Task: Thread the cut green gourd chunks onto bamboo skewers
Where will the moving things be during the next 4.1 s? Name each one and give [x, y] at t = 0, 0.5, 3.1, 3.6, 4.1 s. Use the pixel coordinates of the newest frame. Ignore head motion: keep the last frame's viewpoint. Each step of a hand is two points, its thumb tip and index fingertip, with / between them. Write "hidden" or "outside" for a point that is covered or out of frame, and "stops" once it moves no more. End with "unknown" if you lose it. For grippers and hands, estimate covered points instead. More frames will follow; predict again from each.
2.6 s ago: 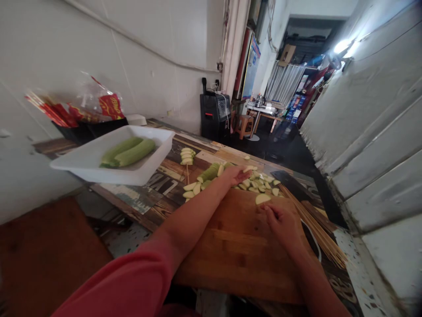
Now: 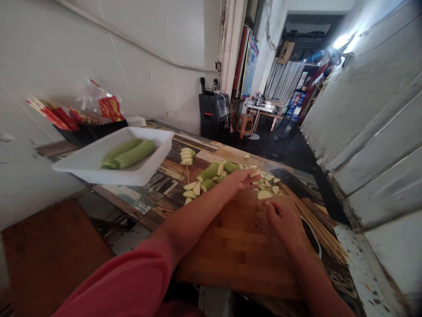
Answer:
bamboo skewer with gourd slices: [265, 195] [256, 195] [267, 194] [264, 195] [264, 196]
pale green gourd slice: [255, 173] [241, 173] [180, 169] stops
left hand: [256, 170]/[255, 169] [244, 171]/[242, 168] unknown

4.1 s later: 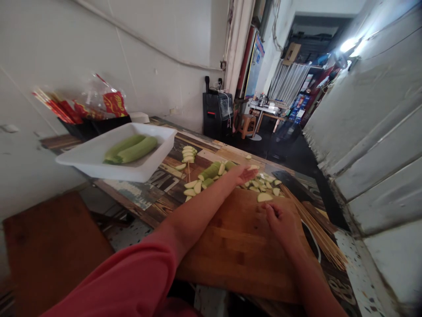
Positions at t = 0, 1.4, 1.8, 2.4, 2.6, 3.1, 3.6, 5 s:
bamboo skewer with gourd slices: [265, 197] [270, 196] [269, 197] [275, 197] [278, 197] [284, 195] [286, 195] [271, 197]
pale green gourd slice: [253, 167] [260, 170] [263, 174] [274, 182] [278, 189] [284, 187] [287, 188] [269, 188]
left hand: [250, 167]/[255, 166] [257, 170]/[259, 168] [261, 173]/[262, 171] [270, 182]/[270, 181] [274, 187]/[275, 185] [241, 149]/[240, 152] unknown
right hand: [267, 205]/[262, 208] [269, 203]/[269, 212] [270, 201]/[266, 209] [276, 204]/[273, 209] [278, 202]/[275, 206] [284, 200]/[280, 204] [286, 198]/[280, 203] [273, 203]/[269, 206]

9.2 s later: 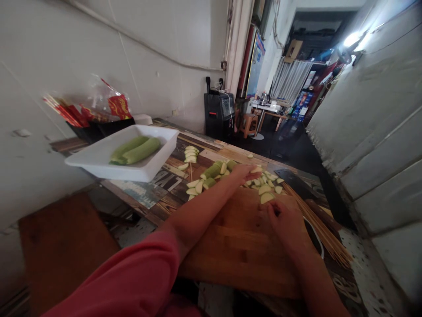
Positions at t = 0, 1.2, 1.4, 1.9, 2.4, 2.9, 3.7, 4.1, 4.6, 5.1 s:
bamboo skewer with gourd slices: [266, 197] [269, 196] [269, 196] [268, 197] [268, 198] [268, 198] [270, 198] [270, 197] [274, 196] [277, 194]
pale green gourd slice: [264, 189] [267, 189] [267, 189] [266, 189] [266, 190] [266, 190] [269, 190] [269, 190] [273, 190] [276, 188]
pale green gourd slice: [256, 169] [258, 172] [259, 170] [257, 170] [256, 170] [257, 171] [258, 173] [263, 176] [270, 182] [272, 181]

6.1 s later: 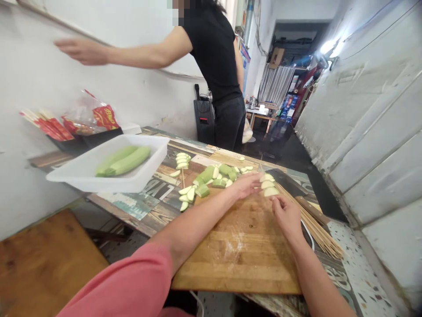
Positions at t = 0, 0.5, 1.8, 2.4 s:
bamboo skewer with gourd slices: [270, 191] [278, 189] [261, 193] [261, 194]
pale green gourd slice: [268, 185] [276, 182] [259, 188] [259, 187]
pale green gourd slice: [266, 178] [274, 175] [256, 182] [255, 182]
left hand: [264, 174]/[263, 175] [253, 181]/[251, 179] [251, 172]/[251, 169] [252, 170]/[252, 168]
right hand: [271, 196]/[269, 200] [278, 195]/[274, 198] [263, 200]/[261, 205] [262, 201]/[262, 203]

